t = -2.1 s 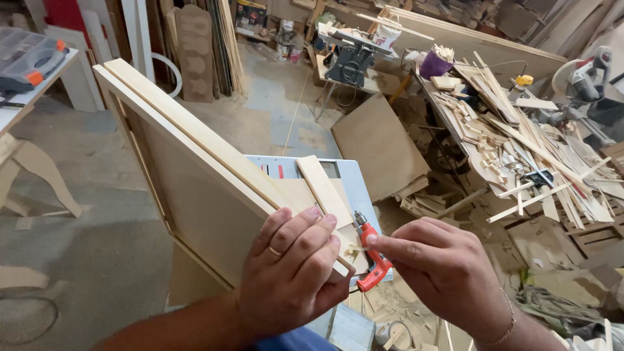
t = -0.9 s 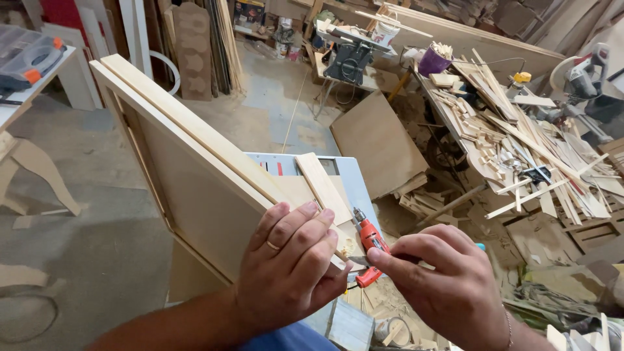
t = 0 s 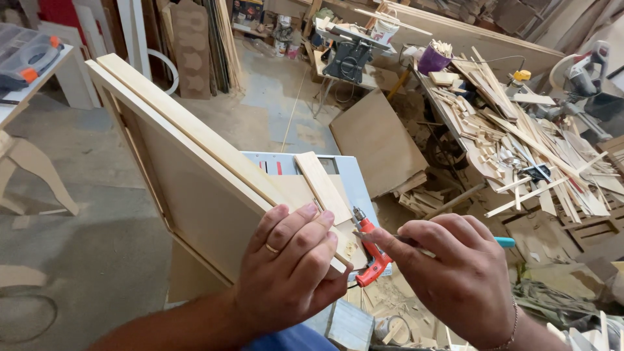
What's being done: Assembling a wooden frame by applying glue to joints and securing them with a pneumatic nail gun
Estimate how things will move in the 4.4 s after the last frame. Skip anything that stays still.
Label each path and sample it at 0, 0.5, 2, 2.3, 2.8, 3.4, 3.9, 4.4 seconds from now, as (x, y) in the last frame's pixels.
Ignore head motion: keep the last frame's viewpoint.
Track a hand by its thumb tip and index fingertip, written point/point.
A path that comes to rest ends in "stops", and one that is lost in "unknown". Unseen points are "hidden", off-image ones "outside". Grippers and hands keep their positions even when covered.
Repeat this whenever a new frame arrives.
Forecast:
hinged wooden frame with panel: (201, 178) (243, 175) (215, 173) (212, 178) (212, 184) (215, 183) stops
small knife with teal handle: (429, 242) (338, 248) (427, 258) (424, 261) (425, 264) (428, 260) (382, 245) (378, 242)
left hand: (349, 271)/(335, 242) (352, 270)/(331, 248) (363, 253)/(344, 228) (359, 258)/(343, 234) (360, 265)/(344, 241) (362, 263)/(344, 241) stops
right hand: (387, 244)/(369, 234) (340, 252)/(334, 244) (401, 261)/(381, 249) (396, 264)/(379, 251) (397, 269)/(377, 255) (402, 265)/(383, 251) (396, 259)/(381, 243) (393, 258)/(379, 241)

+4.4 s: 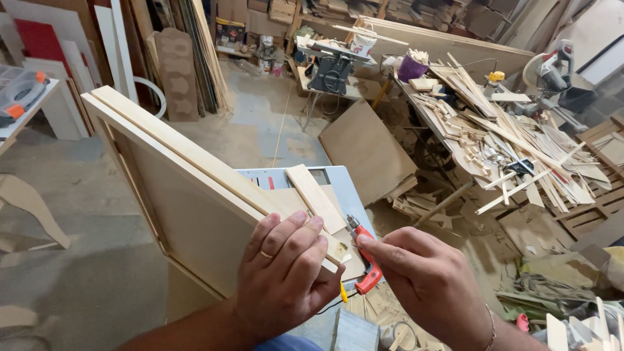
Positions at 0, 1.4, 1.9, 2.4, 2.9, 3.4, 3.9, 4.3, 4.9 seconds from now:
small knife with teal handle: (359, 246) (354, 266) (352, 264) (352, 258) (356, 267) (399, 255) (394, 255) (396, 254) (359, 251)
right hand: (374, 260)/(359, 245) (378, 279)/(355, 263) (378, 276)/(356, 261) (374, 270)/(354, 256) (379, 276)/(359, 265) (385, 262)/(363, 250) (377, 267)/(355, 252) (380, 263)/(360, 250) (381, 260)/(361, 248)

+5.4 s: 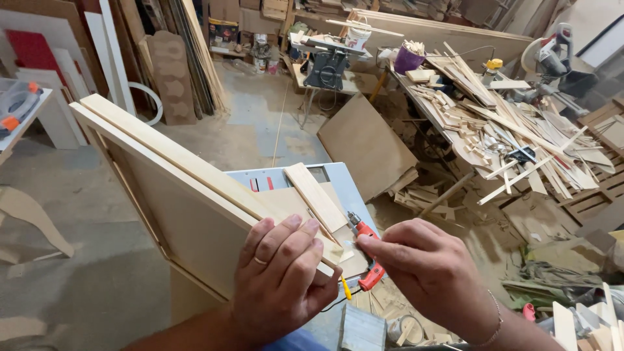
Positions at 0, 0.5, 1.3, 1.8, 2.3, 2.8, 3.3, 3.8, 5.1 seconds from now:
hinged wooden frame with panel: (193, 204) (198, 205) (194, 227) (208, 211) (263, 201) (217, 179) (177, 232) (173, 239) (206, 227)
small knife with teal handle: (355, 244) (356, 243) (304, 202) (295, 195) (274, 162) (424, 257) (325, 319) (314, 324) (331, 299)
left hand: (338, 268)/(320, 247) (339, 266)/(322, 244) (276, 279)/(267, 218) (107, 227)/(117, 237) (150, 257)/(173, 263) outside/(37, 175) (15, 186)/(25, 187) (29, 186)/(41, 189) (246, 237)/(231, 218)
right hand: (376, 255)/(358, 243) (380, 255)/(359, 242) (282, 246)/(285, 184) (266, 212)/(290, 185) (240, 196)/(256, 170) (377, 256)/(399, 268) (309, 315)/(311, 318) (296, 320)/(298, 319) (335, 295)/(331, 302)

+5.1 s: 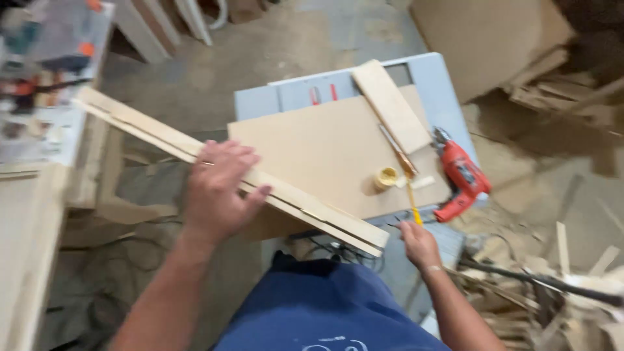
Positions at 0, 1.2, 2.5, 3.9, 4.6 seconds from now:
hinged wooden frame with panel: (229, 175) (247, 186) (235, 173) (236, 174) (231, 176)
small knife with teal handle: (398, 226) (394, 201) (393, 234) (436, 238) (436, 241)
left hand: (275, 188)/(260, 160) (297, 203)/(289, 184) (336, 223)/(319, 193) (353, 223)/(329, 203) (352, 225)/(328, 204)
right hand: (402, 224)/(398, 229) (400, 204)/(393, 195) (412, 245)/(397, 232) (412, 242)/(392, 235) (412, 244)/(392, 238)

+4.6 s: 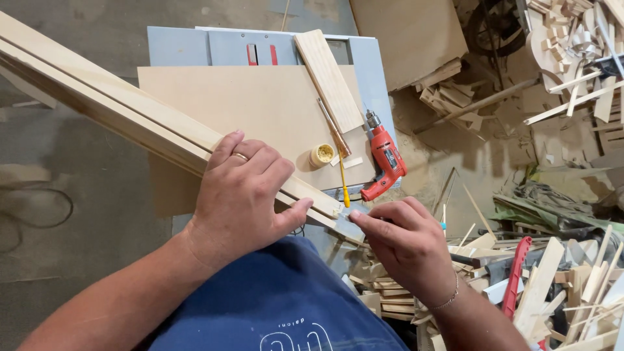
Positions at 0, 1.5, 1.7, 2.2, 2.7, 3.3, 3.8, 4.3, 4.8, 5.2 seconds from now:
small knife with teal handle: (392, 220) (392, 220) (392, 219) (360, 212) (359, 214) (370, 222) (347, 218) (346, 218) stops
right hand: (367, 223)/(351, 216) (365, 221)/(351, 215) (365, 222)/(352, 214) (367, 222)/(355, 213) (368, 225)/(355, 217) (374, 227)/(370, 222) (359, 230)/(351, 223) (368, 234)/(349, 222) (364, 236)/(348, 224) (363, 232)/(347, 222)

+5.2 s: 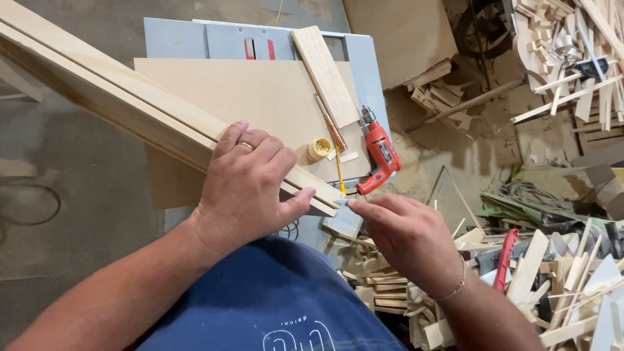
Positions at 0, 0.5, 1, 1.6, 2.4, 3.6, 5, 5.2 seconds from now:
hinged wooden frame with panel: (164, 117) (167, 116) (167, 117) (201, 130) (201, 126) (179, 117) (162, 117) (164, 118)
small knife with teal handle: (346, 202) (347, 201) (352, 203) (378, 165) (355, 139) (343, 154) (400, 171) (400, 173)
right hand: (366, 216)/(351, 206) (367, 214)/(353, 205) (369, 215)/(354, 205) (359, 164)/(357, 169) (338, 147)/(336, 153) (343, 158)/(340, 161) (367, 184)/(354, 184) (368, 187)/(354, 185)

